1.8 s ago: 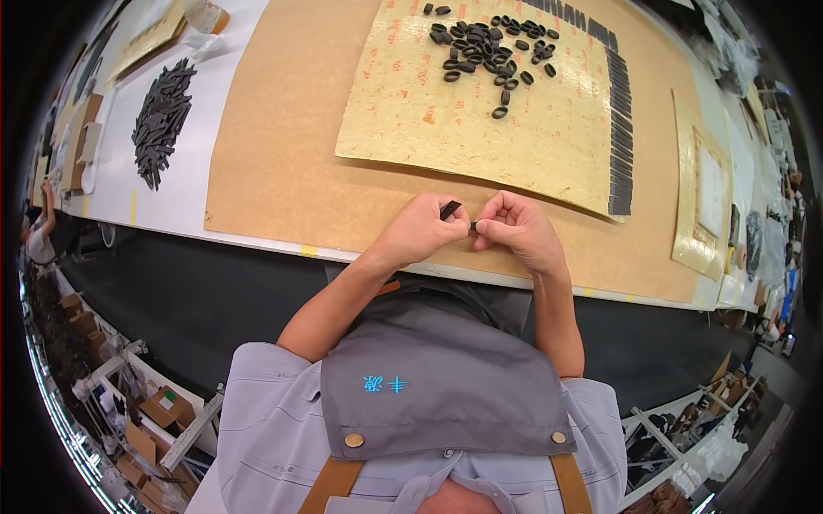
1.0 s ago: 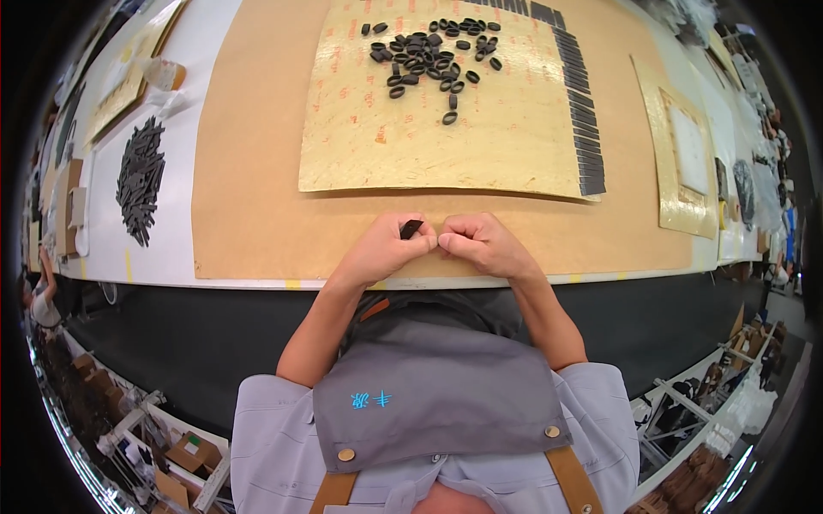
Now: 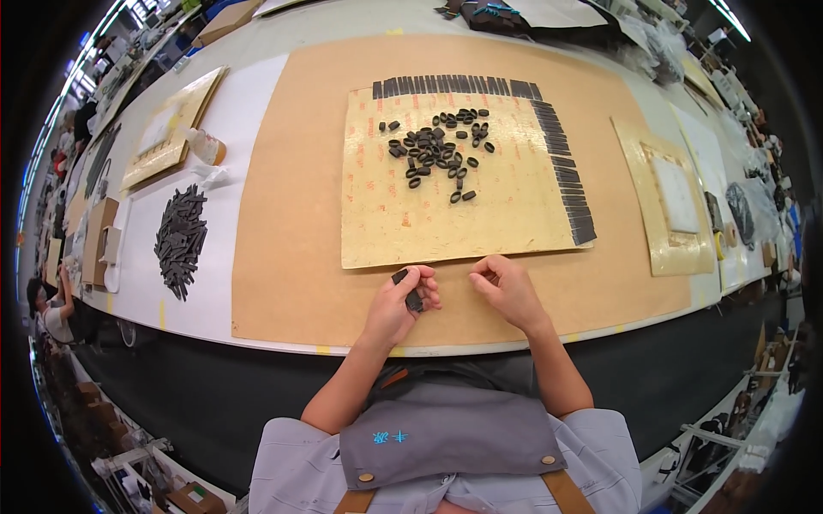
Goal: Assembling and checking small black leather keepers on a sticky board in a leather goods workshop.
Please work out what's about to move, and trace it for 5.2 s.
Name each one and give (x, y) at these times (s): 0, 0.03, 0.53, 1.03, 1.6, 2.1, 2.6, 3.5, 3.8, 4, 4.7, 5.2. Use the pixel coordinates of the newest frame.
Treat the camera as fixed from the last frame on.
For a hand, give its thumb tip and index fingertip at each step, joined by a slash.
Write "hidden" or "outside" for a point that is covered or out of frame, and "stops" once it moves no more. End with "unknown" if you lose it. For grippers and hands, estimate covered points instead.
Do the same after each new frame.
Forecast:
bunch of black leather strips: (409, 292) (409, 293) (428, 299) (414, 294) (428, 295) (415, 293) (421, 295) (424, 295) (424, 295) (424, 295) (424, 296) (416, 299)
black leather keeper: hidden hidden hidden (443, 288) (459, 301) (439, 303) (451, 304) (445, 306) (445, 306) (444, 305) (445, 307) (439, 312)
left hand: (412, 270)/(431, 275) (414, 271)/(433, 275) (437, 286)/(453, 277) (428, 284)/(437, 289) (455, 302)/(444, 304) (439, 306)/(437, 309) stops
right hand: (472, 280)/(473, 278) (467, 287)/(468, 284) (438, 297)/(439, 299) (452, 286)/(455, 286) (461, 300)/(459, 301) (449, 298)/(449, 300) (465, 302)/(459, 298) (453, 304)/(457, 299) unknown

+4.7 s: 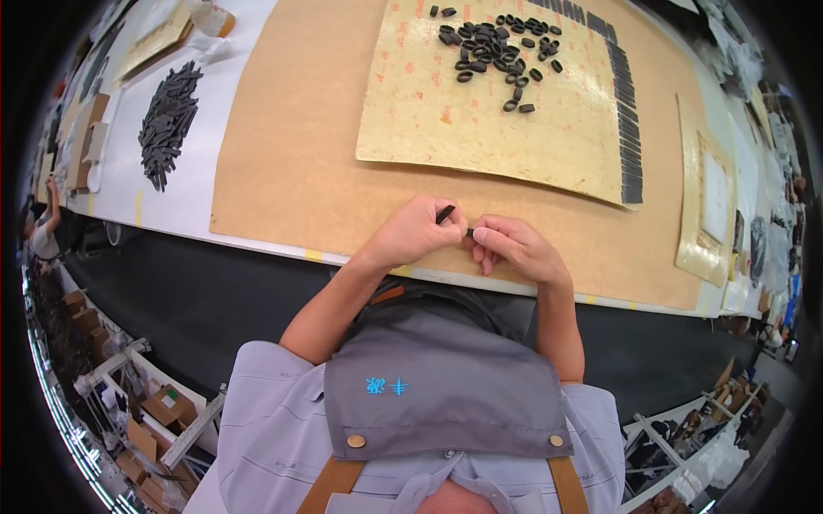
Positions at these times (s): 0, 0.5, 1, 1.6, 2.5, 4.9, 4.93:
bunch of black leather strips: (445, 213) (436, 215) (425, 213) (428, 200) (430, 210) (442, 212) (442, 212)
black leather keeper: (469, 233) (462, 236) (479, 75) stops
black leather keeper: hidden hidden hidden (461, 205) (465, 226) stops
left hand: (461, 230)/(456, 235) (463, 234)/(455, 232) (441, 193)/(464, 192) (445, 188)/(462, 200) (459, 221)/(454, 227) stops
right hand: (478, 231)/(474, 248) (464, 239)/(463, 257) (460, 213)/(466, 206) (480, 205)/(479, 208) (476, 224)/(479, 223) stops

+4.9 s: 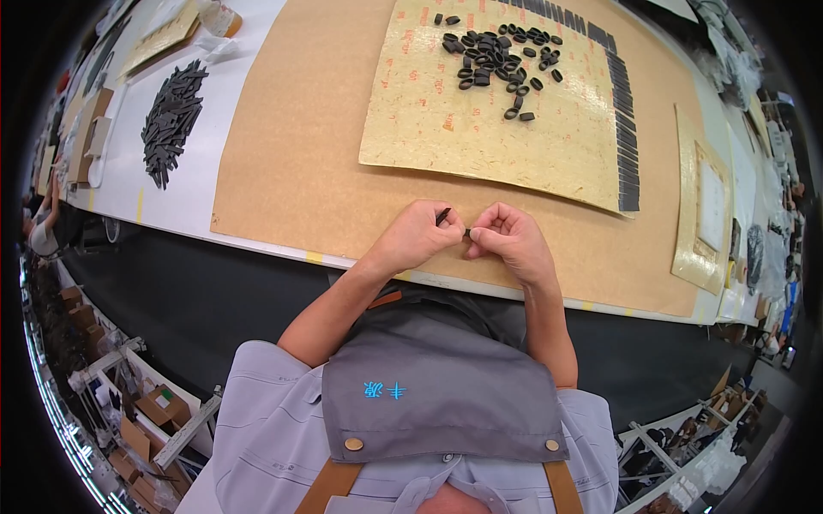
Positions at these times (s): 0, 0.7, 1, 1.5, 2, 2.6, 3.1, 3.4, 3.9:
black leather keeper: (467, 233) (468, 234) (466, 231) (464, 232) (494, 93) stops
black leather keeper: hidden hidden hidden hidden hidden (469, 211) (471, 223) (467, 229) (475, 228)
left hand: (462, 229)/(454, 236) (459, 230)/(453, 236) (461, 236)/(459, 232) (462, 228)/(462, 226) (448, 204)/(472, 197) (465, 211)/(461, 216) (466, 223)/(459, 228) (461, 227)/(454, 233) (459, 224)/(451, 232)
right hand: (475, 231)/(479, 229) (479, 233)/(474, 241) (474, 229)/(471, 244) (468, 235)/(471, 252) (446, 225)/(446, 220) (479, 213)/(477, 212) (480, 223)/(471, 219) (477, 228)/(473, 225) (491, 233)/(482, 224)

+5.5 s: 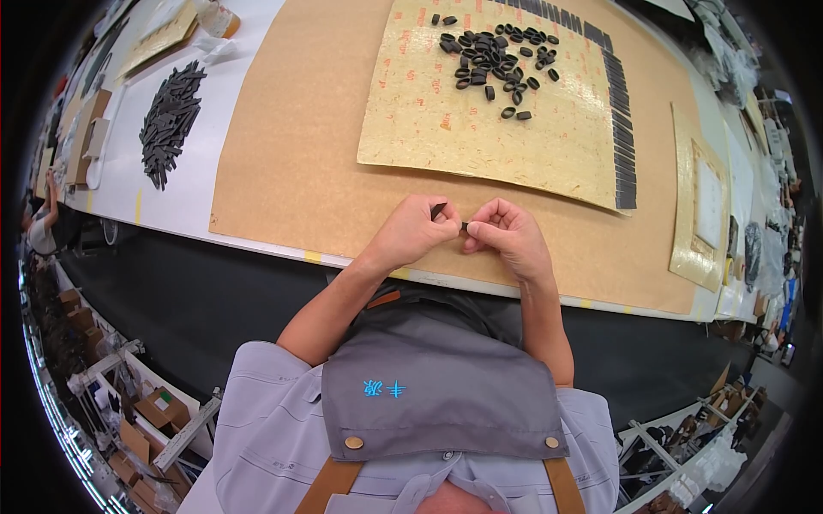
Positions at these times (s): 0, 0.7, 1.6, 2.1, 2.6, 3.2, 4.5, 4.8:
bunch of black leather strips: (437, 211) (434, 205) (454, 199) (449, 198) (412, 203) (408, 213) (434, 212) (437, 209)
black leather keeper: (464, 226) (469, 222) hidden hidden (480, 91) stops
black leather keeper: hidden hidden hidden hidden (458, 200) (445, 214) (468, 228) (468, 228)
left hand: (458, 224)/(449, 232) (455, 219)/(448, 226) (470, 212)/(473, 221) (460, 193)/(486, 179) (436, 191)/(450, 208) (437, 209)/(436, 215) (463, 226)/(458, 230) (464, 225)/(458, 231)
right hand: (473, 224)/(477, 221) (481, 215)/(474, 229) (500, 195)/(500, 212) (458, 207)/(458, 212) (473, 208)/(472, 207) (458, 220)/(454, 217) (476, 226)/(474, 224) (476, 229)/(474, 224)

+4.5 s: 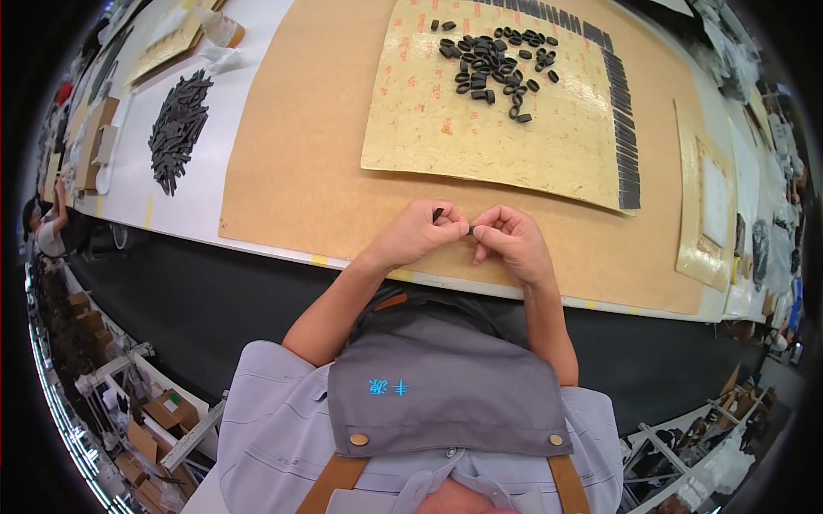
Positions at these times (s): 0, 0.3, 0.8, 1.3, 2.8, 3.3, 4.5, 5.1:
black leather keeper: (471, 230) (470, 230) (480, 230) (473, 230) (470, 231) (478, 227) (525, 122) hidden
left hand: (466, 228)/(461, 232) (466, 227)/(461, 234) (467, 223)/(460, 229) (465, 225)/(458, 232) (466, 227)/(457, 234) (468, 224)/(462, 231) (467, 197)/(482, 211) (455, 191)/(481, 179)
right hand: (478, 228)/(477, 227) (478, 231)/(477, 227) (494, 233)/(486, 225) (483, 229)/(483, 225) (478, 229)/(482, 223) (496, 218)/(488, 225) (530, 134)/(529, 145) (469, 215)/(469, 219)

